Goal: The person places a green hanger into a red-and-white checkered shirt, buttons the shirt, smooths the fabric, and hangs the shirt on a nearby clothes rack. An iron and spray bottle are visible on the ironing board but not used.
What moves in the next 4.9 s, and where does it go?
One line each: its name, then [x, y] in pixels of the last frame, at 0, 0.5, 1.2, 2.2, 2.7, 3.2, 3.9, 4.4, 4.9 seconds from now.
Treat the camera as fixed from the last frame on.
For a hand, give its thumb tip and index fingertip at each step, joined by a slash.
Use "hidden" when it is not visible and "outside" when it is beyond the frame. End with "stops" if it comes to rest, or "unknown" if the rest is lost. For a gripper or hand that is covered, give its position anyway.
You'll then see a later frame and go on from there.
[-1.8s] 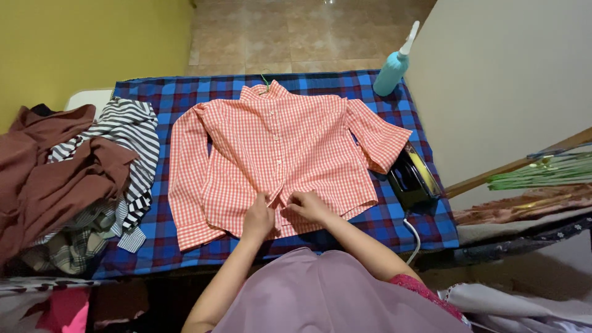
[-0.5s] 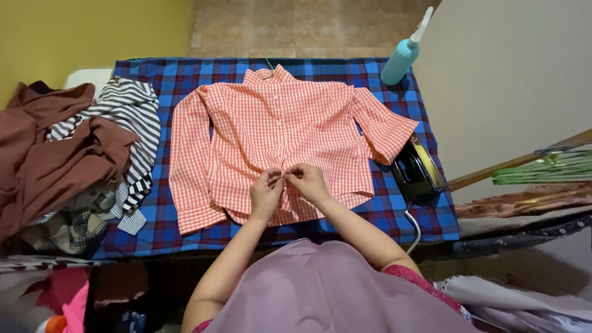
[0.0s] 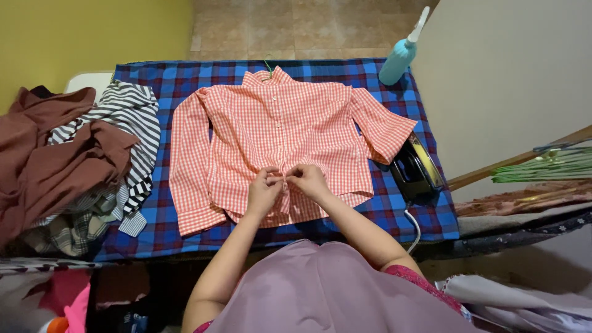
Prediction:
red-and-white checkered shirt: [282, 145] [281, 146] [281, 146] [284, 164] [287, 173] [291, 193] [291, 200] [294, 205] [294, 205]
green hanger: [271, 72] [271, 72] [271, 72] [271, 72] [274, 70] [279, 104] [285, 115] stops
left hand: [282, 183]/[278, 169] [284, 180]/[277, 169] [284, 181]/[281, 172] [215, 231]/[211, 229] [224, 178]/[216, 188] [207, 216]/[200, 228] [277, 179]/[266, 165] [244, 126]/[243, 123] [284, 108]/[276, 111]
right hand: [288, 179]/[286, 173] [284, 186]/[284, 172] [292, 179]/[290, 163] [373, 207]/[370, 202] [355, 159]/[359, 162] [374, 204]/[381, 211] [298, 178]/[300, 163] [315, 112]/[314, 106] [296, 101]/[297, 99]

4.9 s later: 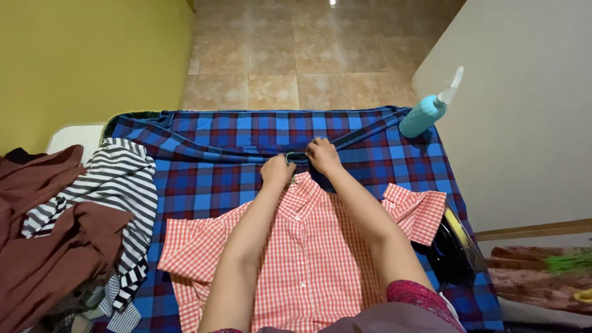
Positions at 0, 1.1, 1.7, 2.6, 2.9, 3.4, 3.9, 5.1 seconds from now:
red-and-white checkered shirt: [302, 264] [302, 264] [302, 264] [332, 276] [342, 277] [389, 295] [423, 323] [493, 312]
green hanger: [292, 172] [294, 174] [294, 174] [342, 209] [374, 213] [512, 283] outside outside
blue plaid cloth: [287, 213] [288, 212] [288, 197] [378, 247] stops
left hand: [293, 163]/[284, 165] [252, 161]/[250, 155] [204, 122]/[202, 121] [311, 242]/[302, 227] [329, 256]/[321, 249] [412, 332]/[424, 326] outside outside
right hand: [307, 152]/[308, 149] [334, 148]/[332, 143] [335, 110]/[336, 110] [375, 244]/[384, 236] [411, 258]/[415, 253] outside/[533, 322] outside outside

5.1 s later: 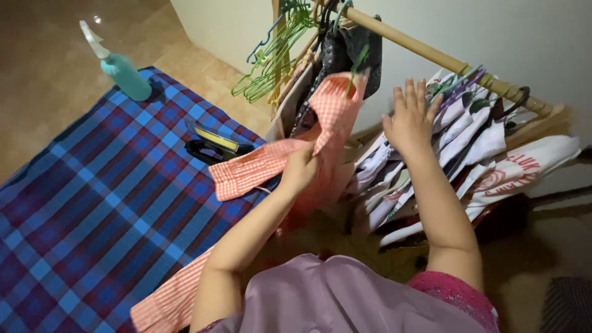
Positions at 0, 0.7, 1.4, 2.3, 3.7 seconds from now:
red-and-white checkered shirt: [314, 162] [315, 139] [323, 128] [332, 126] [346, 116]
green hanger: [352, 81] [358, 43] [359, 51] [359, 51] hidden
bunch of white and lilac garments: [449, 153] [447, 151] [446, 150] [444, 152] [438, 144]
left hand: [317, 156]/[322, 143] [338, 115]/[342, 112] [311, 163]/[310, 158] [315, 155]/[316, 153] [311, 125]/[310, 105]
right hand: [385, 120]/[398, 90] [388, 119]/[406, 92] [388, 120]/[404, 95] [381, 124]/[396, 98] [385, 94]/[393, 86]

